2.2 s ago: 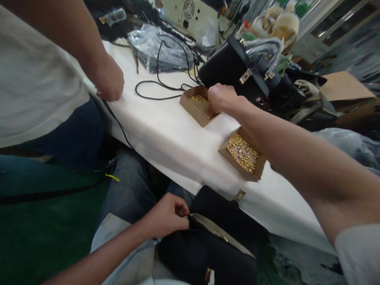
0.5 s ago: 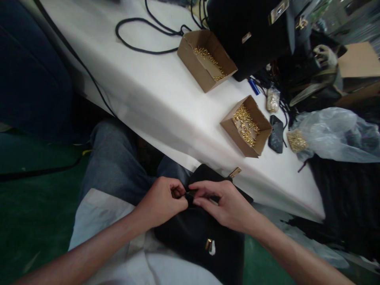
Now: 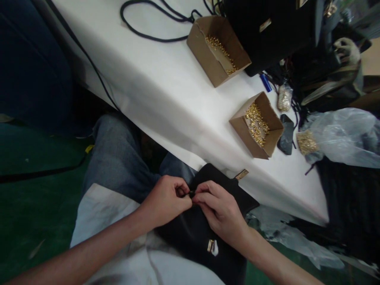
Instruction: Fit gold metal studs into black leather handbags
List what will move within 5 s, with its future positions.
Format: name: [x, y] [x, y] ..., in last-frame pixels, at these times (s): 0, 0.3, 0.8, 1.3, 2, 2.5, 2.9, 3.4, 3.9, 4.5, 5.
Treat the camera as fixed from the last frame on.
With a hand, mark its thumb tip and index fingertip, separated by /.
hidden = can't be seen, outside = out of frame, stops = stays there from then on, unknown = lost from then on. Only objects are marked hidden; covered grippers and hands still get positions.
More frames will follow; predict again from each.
black leather handbag with beige lining: [202, 226] [202, 225] [202, 224] [201, 223] [200, 228] [202, 233] [203, 234] [204, 236] [206, 231] [209, 232] [209, 230]
small gold metal stud: hidden hidden hidden [192, 202] [189, 205] [189, 209] hidden hidden hidden hidden hidden
left hand: [187, 200]/[191, 200] [187, 200]/[189, 203] [190, 201]/[191, 204] [189, 202]/[191, 204] [185, 205]/[191, 208] [183, 208]/[190, 212] [186, 205]/[190, 214] [187, 206]/[190, 216] [190, 205]/[195, 214] [193, 208]/[196, 218] [199, 206]/[198, 213]
right hand: [199, 198]/[192, 204] [200, 200]/[193, 203] [202, 200]/[195, 205] [200, 201]/[194, 205] [196, 203]/[194, 203] [194, 208]/[190, 207] [194, 210]/[190, 207] [195, 212]/[187, 209] [195, 211]/[196, 203] [195, 213]/[196, 220] [196, 210]/[195, 219]

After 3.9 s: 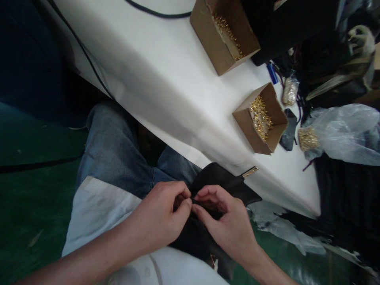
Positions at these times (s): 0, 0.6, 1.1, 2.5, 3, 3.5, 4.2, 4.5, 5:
black leather handbag with beige lining: [205, 226] [208, 227] [208, 225] hidden hidden [207, 209] [210, 203] [206, 203] [185, 208]
left hand: [189, 200]/[194, 209] [193, 202]/[195, 212] [198, 201]/[197, 208] unknown
right hand: [194, 206]/[196, 198] [194, 207]/[195, 214] [195, 205]/[193, 214] unknown

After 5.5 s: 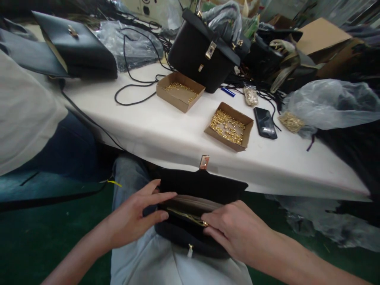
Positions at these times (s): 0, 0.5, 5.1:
black leather handbag with beige lining: [196, 215] [199, 214] [119, 14]
black and grey handbag with wrapped handle: [203, 57] [203, 57] [243, 10]
left hand: [165, 215]/[171, 200] [168, 214]/[171, 212] unknown
right hand: [208, 227]/[213, 234] [218, 225]/[219, 228] outside

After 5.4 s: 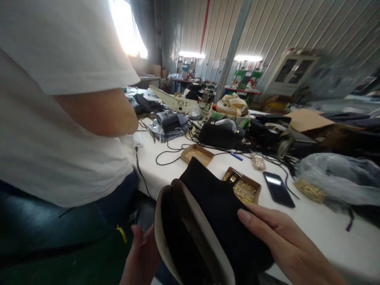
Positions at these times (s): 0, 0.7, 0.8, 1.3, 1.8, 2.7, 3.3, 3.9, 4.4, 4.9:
black and grey handbag with wrapped handle: [205, 230] [195, 267] [198, 270] [203, 264] [216, 279] outside outside [224, 284] [221, 280] [220, 275]
left hand: [137, 224]/[168, 215] [167, 261]/[160, 224] [168, 259]/[163, 225] [163, 264]/[173, 236] outside/[177, 248] [177, 284]/[174, 248] [177, 276]/[173, 257] [178, 274]/[180, 269] [176, 273]/[189, 268] [182, 284]/[188, 283]
right hand: [237, 210]/[236, 225] [221, 248]/[224, 261] [220, 245]/[224, 258] [229, 232]/[223, 225] outside outside outside/[181, 281] outside/[188, 277] [189, 283]/[188, 279] outside/[187, 279]

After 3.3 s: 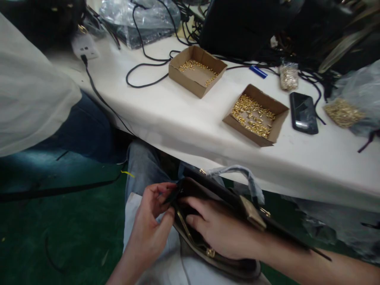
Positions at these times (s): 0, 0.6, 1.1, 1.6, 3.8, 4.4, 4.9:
black and grey handbag with wrapped handle: [223, 226] [226, 213] [223, 211] [222, 206] [203, 184] [223, 209] [221, 214]
left hand: [173, 206]/[168, 191] [173, 206]/[176, 203] [171, 205]/[185, 201] [178, 212]/[185, 210] [184, 190]/[185, 184] [183, 216]/[188, 225] [177, 222]/[186, 230]
right hand: [188, 216]/[178, 205] [183, 223]/[184, 206] [186, 215]/[184, 208] [186, 222]/[184, 209] [240, 196]/[241, 208] [192, 214]/[195, 213] [193, 218]/[194, 219]

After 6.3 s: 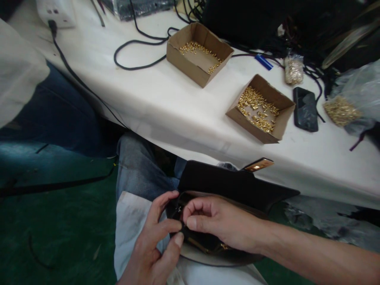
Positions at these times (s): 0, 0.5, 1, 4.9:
black and grey handbag with wrapped handle: [220, 215] [220, 214] [222, 214] [216, 228]
left hand: [172, 231]/[184, 234] [174, 230]/[185, 232] [172, 231]/[174, 218] [177, 227]/[186, 222]
right hand: [181, 223]/[187, 228] [180, 226]/[186, 222] [183, 219]/[187, 220] unknown

